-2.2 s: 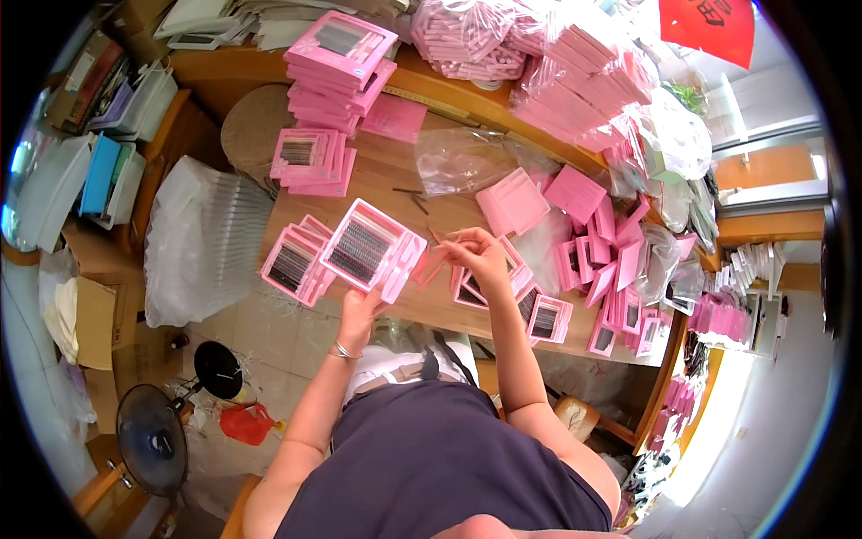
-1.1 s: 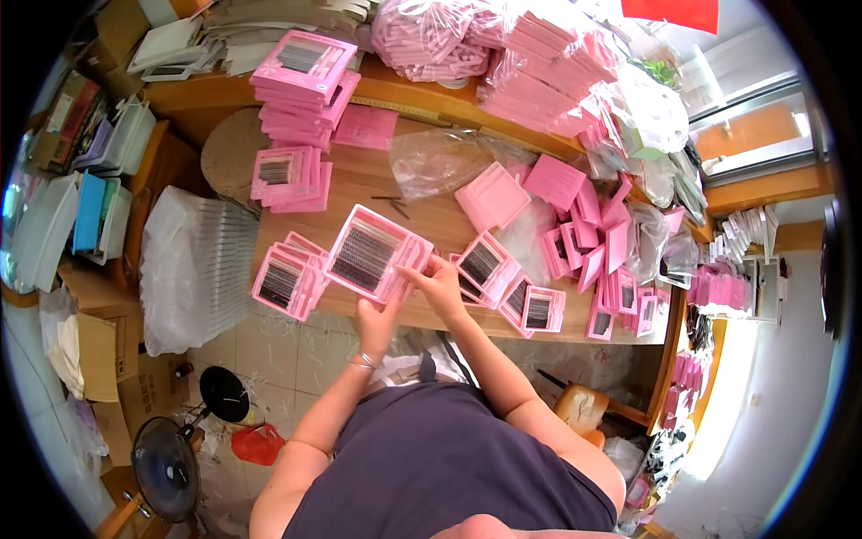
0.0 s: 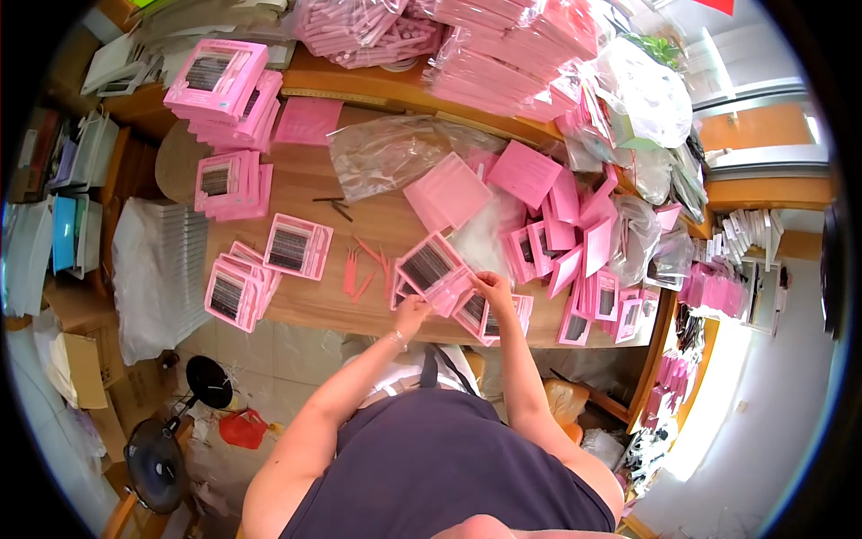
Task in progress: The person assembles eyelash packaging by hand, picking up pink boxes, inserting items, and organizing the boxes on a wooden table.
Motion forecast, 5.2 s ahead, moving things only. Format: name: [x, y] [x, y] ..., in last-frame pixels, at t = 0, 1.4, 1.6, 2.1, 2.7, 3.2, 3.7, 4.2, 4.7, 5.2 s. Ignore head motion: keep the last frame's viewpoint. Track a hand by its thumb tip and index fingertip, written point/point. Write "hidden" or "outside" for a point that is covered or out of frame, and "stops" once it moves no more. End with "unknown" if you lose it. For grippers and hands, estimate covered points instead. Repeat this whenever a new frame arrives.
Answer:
pink eyelash tray: [436, 272] [289, 287] [292, 294] [287, 296] [285, 248] [296, 241] stops
pink eyelash tray: [408, 288] [408, 288] [408, 288] [408, 288] [432, 278] [430, 281] [361, 284] [281, 289] [283, 263] [283, 266]
thin pink applicator: hidden hidden hidden hidden hidden hidden hidden [373, 249] [324, 278] [322, 291]
left hand: [428, 302]/[427, 302] [311, 313]/[318, 299] [326, 321]/[319, 299] [330, 323]/[329, 306] [309, 255]/[306, 254] [423, 311]/[425, 313] [366, 309]/[372, 309] [295, 312]/[296, 302] [297, 299]/[305, 290] [310, 311]/[302, 293]
right hand: [473, 277]/[472, 276] [361, 289]/[366, 290] [354, 296]/[362, 298] [344, 295]/[355, 286] [441, 271]/[451, 264] [465, 273]/[470, 272] [411, 265]/[409, 262] [372, 234]/[379, 231] [339, 265]/[342, 260] [324, 287]/[344, 267]

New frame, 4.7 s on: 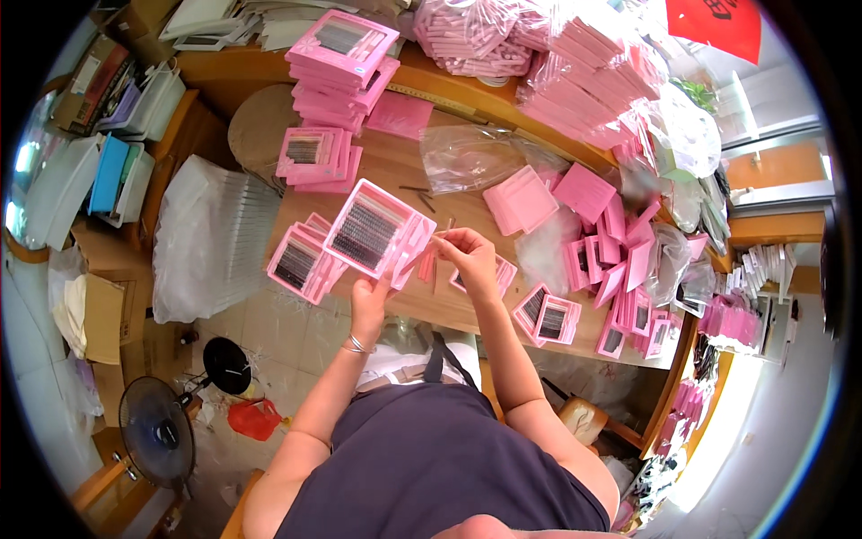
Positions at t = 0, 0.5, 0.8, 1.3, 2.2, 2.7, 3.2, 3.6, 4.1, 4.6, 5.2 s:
pink eyelash tray: [379, 233] [383, 235] [386, 241] [373, 245] [353, 212] stops
pink eyelash tray: [488, 274] [488, 274] [488, 274] [488, 274] [488, 274] [446, 269] [408, 256] [415, 250] [436, 243] [436, 252] [446, 256]
thin pink applicator: hidden hidden hidden hidden [447, 237] [447, 237] [450, 242] [482, 262] [453, 276] [468, 274] [449, 283]
left hand: [390, 270]/[395, 264] [406, 281]/[397, 263] [406, 285]/[397, 269] [400, 282]/[399, 273] [441, 303]/[434, 300] [439, 307]/[440, 304] [398, 290]/[399, 286] [406, 282]/[409, 278] [431, 284]/[427, 265] [433, 293]/[412, 263] [428, 291]/[427, 288]
right hand: [442, 240]/[441, 237] [427, 257]/[445, 242] [446, 238]/[442, 232] [424, 254]/[424, 244] [509, 270]/[512, 269] [490, 248]/[490, 248] [456, 224]/[459, 224] [492, 251]/[488, 249] [459, 271]/[458, 272] [478, 265]/[476, 264] [460, 260]/[455, 256]

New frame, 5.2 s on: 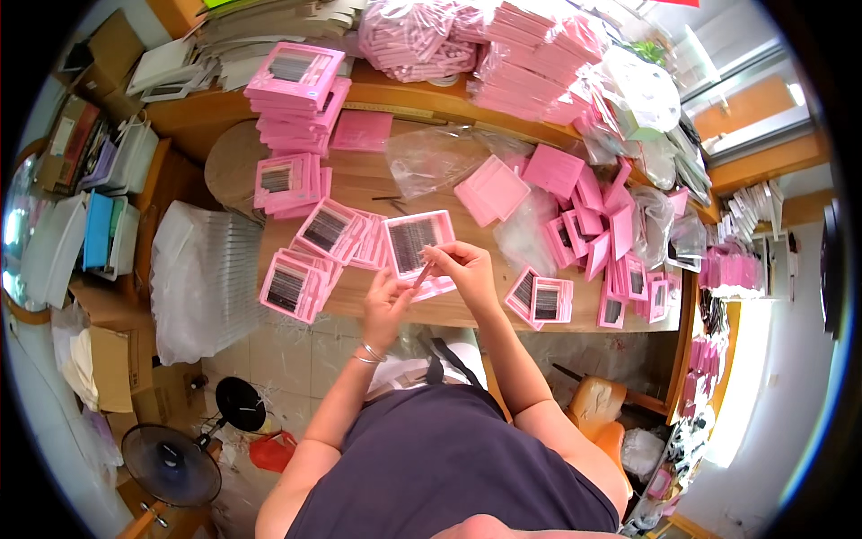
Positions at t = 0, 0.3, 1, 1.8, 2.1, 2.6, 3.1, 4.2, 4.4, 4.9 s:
pink eyelash tray: [420, 251] [421, 250] [403, 231] [400, 238] [390, 244] [325, 233] stops
pink eyelash tray: [551, 300] [551, 300] [551, 300] [551, 300] [551, 300] [551, 300] [532, 292] [364, 256] [385, 250] [392, 239]
thin pink applicator: hidden hidden hidden hidden hidden hidden hidden [445, 267] [435, 267] [420, 271]
left hand: [411, 290]/[411, 287] [409, 293]/[410, 291] [405, 280]/[379, 264] [404, 279]/[364, 252] [388, 283]/[387, 275] [367, 286]/[358, 312] [500, 334]/[492, 334] [367, 288]/[376, 286] [387, 284]/[396, 285] [399, 284]/[401, 277]
right hand: [434, 252]/[429, 250] [420, 265]/[418, 266] [456, 254]/[455, 256] [427, 265]/[432, 258] [425, 266]/[429, 253] [565, 301]/[574, 305] [550, 304]/[546, 304] [442, 261]/[443, 262] [449, 262]/[443, 261] [436, 267]/[429, 265]

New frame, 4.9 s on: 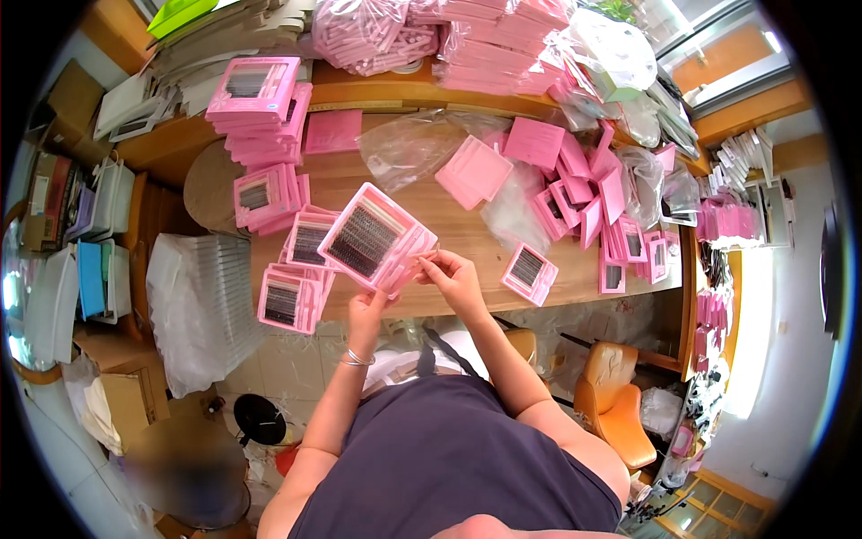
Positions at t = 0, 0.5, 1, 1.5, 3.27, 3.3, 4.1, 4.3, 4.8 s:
pink eyelash tray: [376, 240] [373, 240] [386, 243] [354, 240] [307, 238] stops
pink eyelash tray: [529, 275] [529, 275] [529, 275] [529, 275] [337, 275] [340, 273] [347, 258] [346, 258] [356, 261]
thin pink applicator: hidden hidden hidden hidden [418, 266] [421, 263] [383, 282] [383, 282] hidden
left hand: [390, 285]/[392, 276] [395, 285]/[391, 276] [400, 285]/[398, 274] [367, 272]/[365, 266] [343, 305]/[350, 302] [345, 304]/[352, 301] [375, 297]/[358, 279] [378, 296]/[366, 281] [375, 296]/[370, 287]
right hand: [424, 262]/[418, 260] [433, 252]/[427, 253] [429, 252]/[429, 241] [465, 255]/[470, 250] [413, 262]/[423, 256] [415, 260]/[425, 253] [387, 280]/[399, 283] [395, 265]/[409, 262] [390, 264]/[394, 261]

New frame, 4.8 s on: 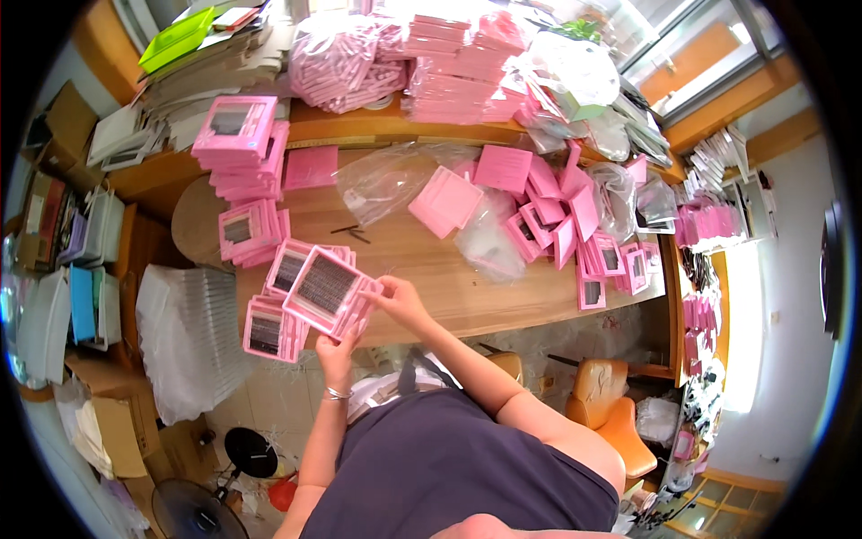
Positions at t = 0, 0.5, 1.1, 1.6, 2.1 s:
pink eyelash tray: [331, 291] [293, 269] [310, 249] stops
pale pink box lid: [450, 198] [450, 198] [430, 198] [407, 243] [374, 227]
pale pink box lid: hidden hidden hidden [361, 251] [419, 215]
left hand: [352, 325]/[347, 316] [290, 302]/[270, 302] [422, 221]/[418, 220] [406, 267]/[408, 266] [370, 225]/[372, 226]
right hand: [364, 294]/[368, 290] [444, 251]/[460, 226] [445, 219]/[454, 201] [433, 271]/[430, 246] [443, 210]/[448, 206]

